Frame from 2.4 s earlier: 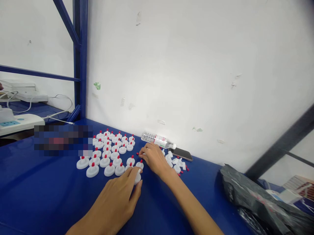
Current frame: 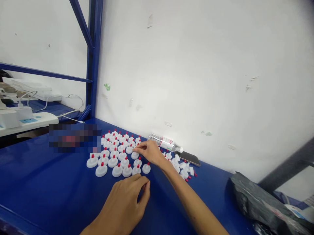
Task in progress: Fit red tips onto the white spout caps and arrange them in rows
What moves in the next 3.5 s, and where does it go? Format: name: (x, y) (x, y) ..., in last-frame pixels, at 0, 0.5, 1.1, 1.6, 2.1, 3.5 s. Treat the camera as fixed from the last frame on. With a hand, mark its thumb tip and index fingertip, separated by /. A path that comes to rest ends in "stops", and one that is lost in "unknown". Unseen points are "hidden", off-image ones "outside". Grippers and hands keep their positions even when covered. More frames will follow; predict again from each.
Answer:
white spout cap: (163, 161) (163, 161) (153, 157) hidden hidden (161, 186)
small red tip: hidden hidden hidden hidden (152, 175) (157, 184)
left hand: (146, 182)/(150, 191) (145, 182)/(149, 192) (145, 175)/(147, 157) (151, 178)/(155, 173) (148, 177)/(152, 175) (154, 184)/(159, 183)
right hand: (134, 150)/(134, 153) (143, 150)/(144, 151) (153, 156)/(152, 151) (157, 176)/(154, 166) (157, 166)/(153, 165) (152, 189)/(152, 174)

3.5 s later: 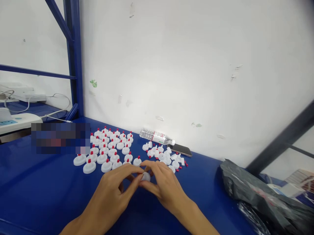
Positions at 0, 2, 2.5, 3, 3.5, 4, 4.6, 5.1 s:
white spout cap: (145, 177) (99, 180) stops
white spout cap: hidden (162, 164) (158, 162) (133, 183) (139, 187) (140, 185) (141, 178) (141, 177)
small red tip: (141, 175) (99, 173) stops
small red tip: hidden hidden hidden hidden (187, 163) (190, 148) (144, 169) (145, 169)
left hand: (139, 176)/(145, 174) (96, 174)/(95, 180) (108, 167)/(104, 164) (141, 182)/(140, 179) (145, 189)/(148, 183) (141, 188)/(147, 171) (143, 181)/(146, 157) (145, 181)/(146, 158)
right hand: (138, 181)/(139, 166) (165, 159)/(163, 162) (161, 158)/(159, 160) (158, 158)/(154, 159) (188, 162)/(189, 165) (191, 147)/(191, 149) (145, 173)/(144, 169) (146, 173)/(142, 170)

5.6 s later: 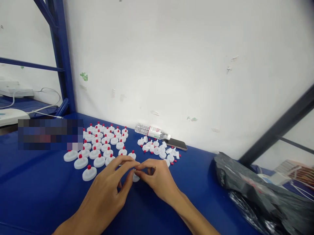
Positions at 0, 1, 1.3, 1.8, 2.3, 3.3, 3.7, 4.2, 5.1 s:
white spout cap: (135, 176) (125, 178) (118, 174) (105, 168) stops
white spout cap: (167, 163) (167, 163) (167, 163) (166, 163) (161, 161) (133, 181) (133, 181) (135, 180) (135, 176)
small red tip: (135, 170) hidden hidden hidden hidden (105, 163) stops
small red tip: hidden hidden hidden hidden hidden (172, 163) (172, 162) (163, 163) (138, 167)
left hand: (132, 171)/(140, 165) (122, 171)/(126, 176) unknown
right hand: (136, 172)/(133, 170) (139, 174)/(136, 169) (167, 144)/(165, 144) (167, 157)/(169, 162) (163, 156)/(164, 161) (174, 159)/(172, 162) (175, 161)/(173, 164) (142, 163)/(139, 162) (135, 171)/(136, 168)

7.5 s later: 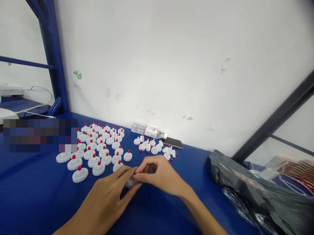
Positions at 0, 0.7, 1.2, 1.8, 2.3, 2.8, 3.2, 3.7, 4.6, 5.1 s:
white spout cap: (130, 182) (131, 184) (131, 184) (130, 178) (129, 179) (138, 168) (132, 169) stops
white spout cap: hidden (156, 151) (156, 151) (156, 151) (156, 151) (156, 151) (156, 151) (154, 150) (141, 179) (141, 194)
small red tip: hidden (172, 158) (160, 162) (133, 170) (133, 171) (138, 161) (134, 163) stops
left hand: (136, 181)/(137, 171) (136, 184)/(137, 181) (136, 184)/(137, 181) (135, 181)/(135, 175) (133, 177)/(127, 153) (132, 179)/(133, 188) (135, 183)/(136, 192) (135, 183)/(138, 191) (136, 180)/(141, 179) (139, 189)/(143, 195)
right hand: (134, 174)/(137, 174) (175, 159)/(173, 159) (169, 149)/(167, 149) (132, 174)/(132, 170) (129, 177)/(132, 172) (136, 163)/(136, 162) (131, 166)/(130, 163) (154, 153)/(152, 146) (147, 155)/(143, 156) (151, 155)/(148, 154)

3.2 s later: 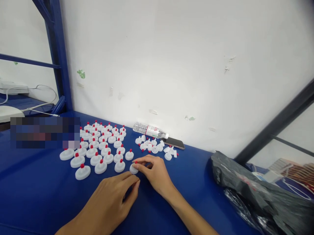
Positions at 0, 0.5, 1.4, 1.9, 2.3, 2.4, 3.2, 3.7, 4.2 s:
white spout cap: (155, 150) (155, 150) (143, 179) (143, 193) (139, 190) (138, 186) (136, 182) (152, 160) (144, 162)
small red tip: hidden hidden hidden (150, 153) (149, 154) (148, 153) (133, 174) (152, 153) (146, 156)
left hand: (136, 182)/(138, 191) (136, 182)/(139, 190) (138, 179)/(143, 178) (141, 188)/(144, 194) (137, 192)/(147, 183) (136, 188)/(144, 173) (135, 182)/(136, 151) (133, 177)/(140, 159) (134, 179)/(142, 167)
right hand: (132, 165)/(132, 162) (156, 153)/(153, 146) (149, 154)/(145, 156) (152, 155)/(150, 154) (150, 155)/(150, 157) (149, 154)/(148, 153) (132, 177)/(131, 175) (149, 153)/(150, 152) (145, 155)/(145, 157)

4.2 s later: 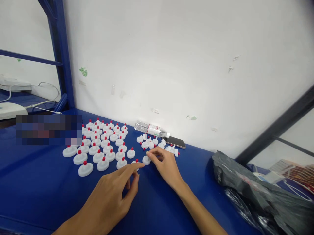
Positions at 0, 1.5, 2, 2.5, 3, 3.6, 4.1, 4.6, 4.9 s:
white spout cap: hidden (148, 163) (142, 182) (139, 183) (139, 180) (139, 178) (140, 177) (139, 177) (137, 172)
small red tip: hidden hidden hidden hidden (152, 154) (141, 163) (139, 163) (138, 167) (137, 162)
left hand: (136, 176)/(144, 165) (139, 175)/(143, 157) (140, 184)/(148, 174) (138, 184)/(143, 165) (140, 182)/(143, 175) (140, 182)/(142, 179) (141, 182)/(143, 177) (140, 181)/(141, 180) (139, 176)/(139, 176)
right hand: (147, 153)/(147, 155) (146, 161)/(147, 147) (157, 152)/(152, 147) (155, 154)/(150, 153) (156, 155)/(151, 155) (141, 168)/(141, 163) (140, 169)/(140, 164) (137, 172)/(138, 166) (138, 170)/(135, 161)

